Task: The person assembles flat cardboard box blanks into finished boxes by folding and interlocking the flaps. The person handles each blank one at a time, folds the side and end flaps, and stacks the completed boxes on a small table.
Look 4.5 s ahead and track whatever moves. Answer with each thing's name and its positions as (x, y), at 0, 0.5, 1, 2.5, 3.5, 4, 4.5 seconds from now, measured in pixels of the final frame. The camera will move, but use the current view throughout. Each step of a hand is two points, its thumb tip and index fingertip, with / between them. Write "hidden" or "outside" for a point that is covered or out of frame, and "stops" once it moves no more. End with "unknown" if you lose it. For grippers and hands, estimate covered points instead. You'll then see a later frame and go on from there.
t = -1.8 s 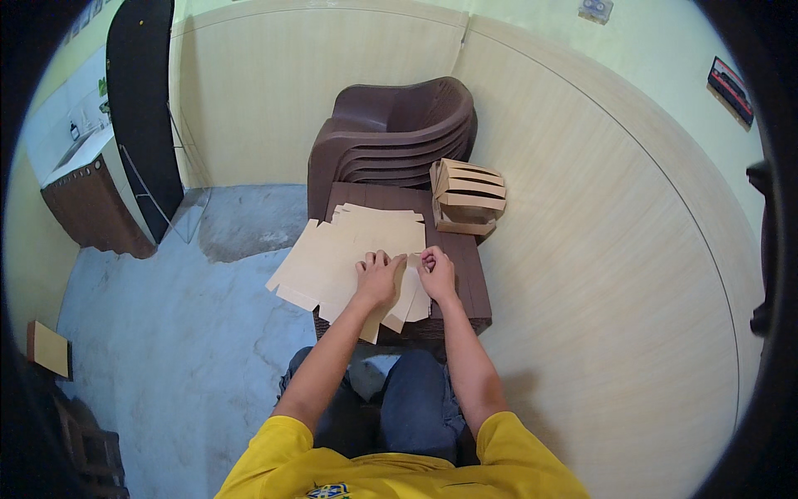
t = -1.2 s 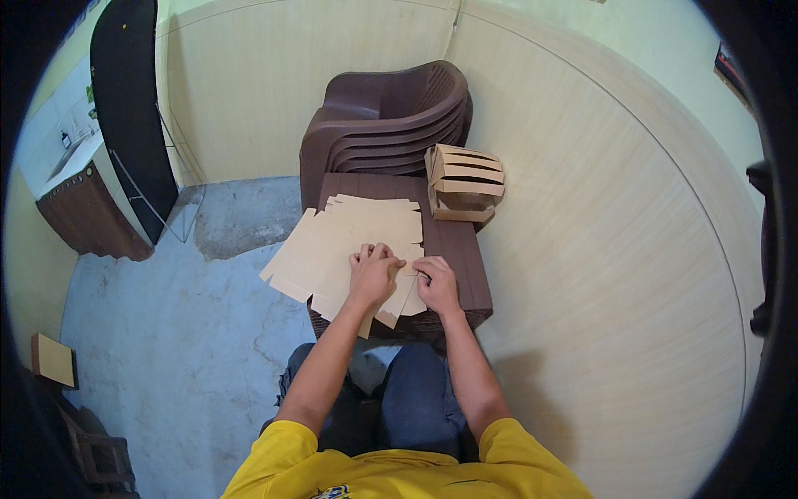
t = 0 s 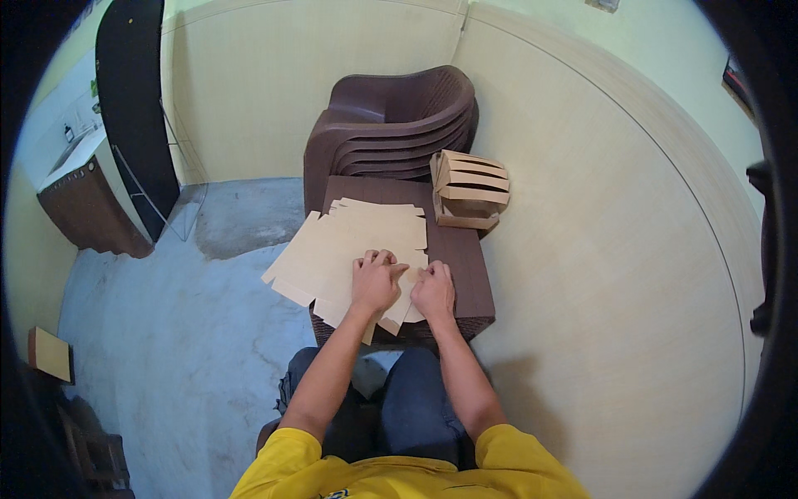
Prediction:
left hand: (395, 277)/(406, 268) (379, 295)/(375, 278) (371, 319)/(360, 289) (369, 298)/(356, 283) (357, 271)/(350, 269) (357, 284)/(353, 271) (364, 261)/(352, 237)
right hand: (420, 283)/(419, 272) (421, 279)/(422, 267) (398, 304)/(389, 280) (380, 295)/(396, 263) (377, 248)/(376, 221) (384, 244)/(376, 232) (387, 268)/(375, 253)

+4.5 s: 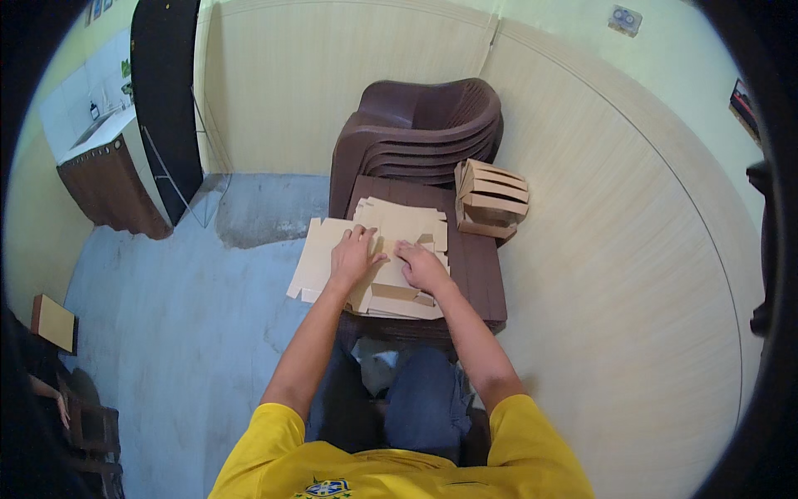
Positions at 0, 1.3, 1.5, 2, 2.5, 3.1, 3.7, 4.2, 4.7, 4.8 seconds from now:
brown cardboard box blank: (364, 262) (364, 263) (364, 263) (364, 264) (369, 263) (370, 268) (352, 278) stops
left hand: (386, 258)/(376, 235) (380, 257)/(380, 241) (380, 257)/(380, 241) (378, 257)/(378, 240) (376, 287)/(371, 265) (379, 285)/(375, 279) (381, 290)/(375, 283) (381, 292)/(373, 283) (380, 285)/(371, 277) (380, 282)/(371, 273)
right hand: (407, 267)/(396, 252) (406, 264)/(412, 246) (406, 267)/(418, 252) (432, 260)/(436, 247) (387, 285)/(382, 272) (389, 293)/(386, 279) (393, 284)/(400, 278) (389, 279)/(401, 284) (394, 308)/(408, 303) (396, 309)/(410, 303)

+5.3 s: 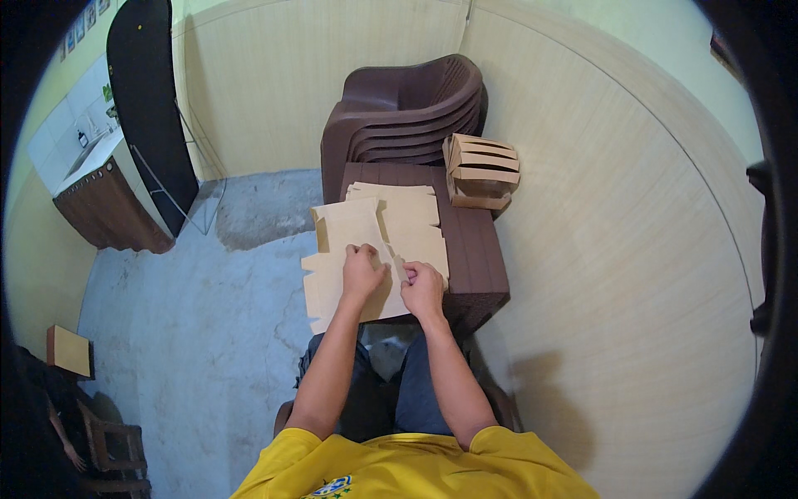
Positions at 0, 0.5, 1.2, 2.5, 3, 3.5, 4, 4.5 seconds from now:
brown cardboard box blank: (354, 259) (357, 254) (358, 252) (359, 251) (362, 246) stops
left hand: (383, 263)/(373, 252) (391, 263)/(381, 252) (393, 280)/(387, 260) (392, 280)/(390, 261) (396, 262)/(386, 243) (401, 261)/(385, 238) (418, 271)/(385, 237) unknown
right hand: (405, 279)/(404, 264) (394, 280)/(395, 270) (399, 284)/(411, 280) (397, 257)/(411, 258) (425, 277)/(436, 277) (424, 271)/(430, 266) (419, 280)/(426, 270) (420, 272)/(429, 269)

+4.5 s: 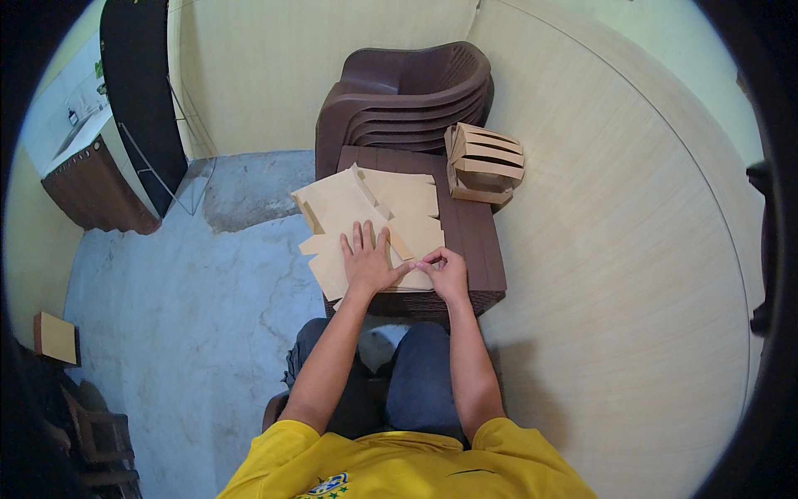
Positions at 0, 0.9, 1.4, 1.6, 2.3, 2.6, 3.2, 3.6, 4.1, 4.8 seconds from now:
right hand: (417, 265)/(425, 261) (423, 258)/(429, 251) (410, 301)/(401, 283) (408, 300)/(404, 287) (408, 267)/(423, 240) (403, 268)/(429, 233) (416, 265)/(429, 235) (417, 269)/(415, 248) (411, 278)/(411, 256) (399, 258)/(418, 242)

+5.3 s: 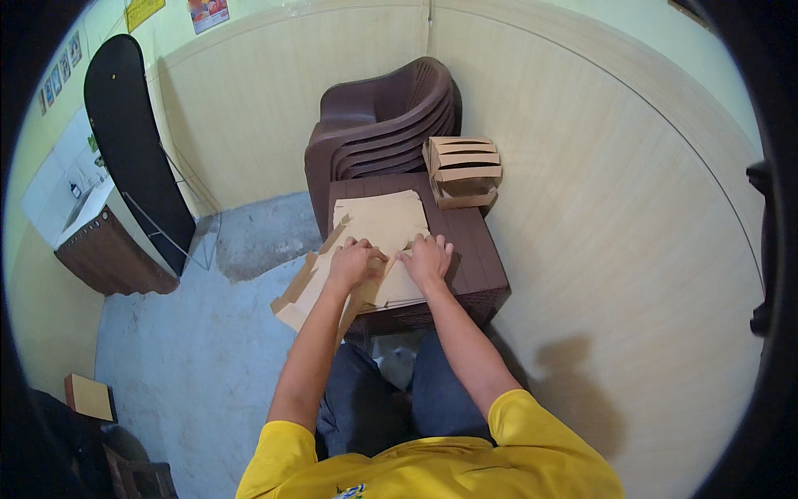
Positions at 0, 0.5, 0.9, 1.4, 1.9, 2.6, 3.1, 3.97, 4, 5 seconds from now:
left hand: (377, 275)/(383, 257) (380, 270)/(382, 256) (381, 271)/(384, 257) (377, 263)/(376, 250) (370, 266)/(370, 247) (371, 264)/(366, 248) (375, 277)/(375, 257) (372, 271)/(371, 254) (372, 271)/(370, 254) (328, 337)/(321, 327)
right hand: (400, 254)/(417, 246) (386, 270)/(399, 264) (391, 243)/(401, 246) (398, 282)/(410, 278) (399, 276)/(409, 274) (386, 274)/(388, 270) (380, 284)/(395, 280) (407, 315)/(395, 281) (411, 320)/(394, 280) (408, 327)/(405, 296)

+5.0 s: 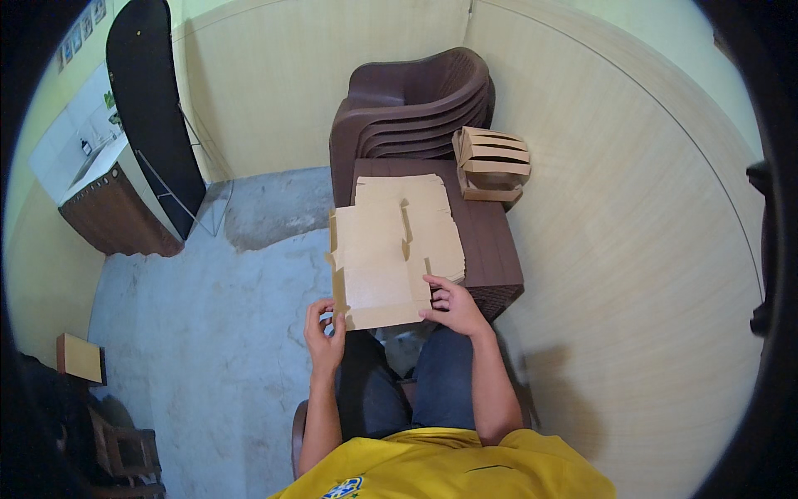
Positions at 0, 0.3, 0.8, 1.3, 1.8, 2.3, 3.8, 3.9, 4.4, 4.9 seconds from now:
brown cardboard box blank: (375, 263) (376, 265) (374, 264) (375, 260) (373, 251) (369, 240) (398, 224) (394, 228) (393, 224) (396, 221)
left hand: (340, 315)/(335, 304) (332, 312)/(328, 304) (325, 313)/(322, 298) (330, 310)/(331, 297) (345, 300)/(339, 283) (348, 285)/(337, 266) (358, 269)/(355, 260) (360, 272)/(357, 268) (354, 265)/(350, 264) (353, 240)/(347, 244)
right hand: (422, 312)/(422, 281) (424, 285)/(424, 278) (427, 306)/(419, 286) (426, 304)/(423, 279) (425, 284)/(426, 271) (421, 262)/(425, 261) (435, 240)/(435, 245) (432, 241)/(433, 245) (432, 244)/(434, 249) (428, 256)/(425, 240)

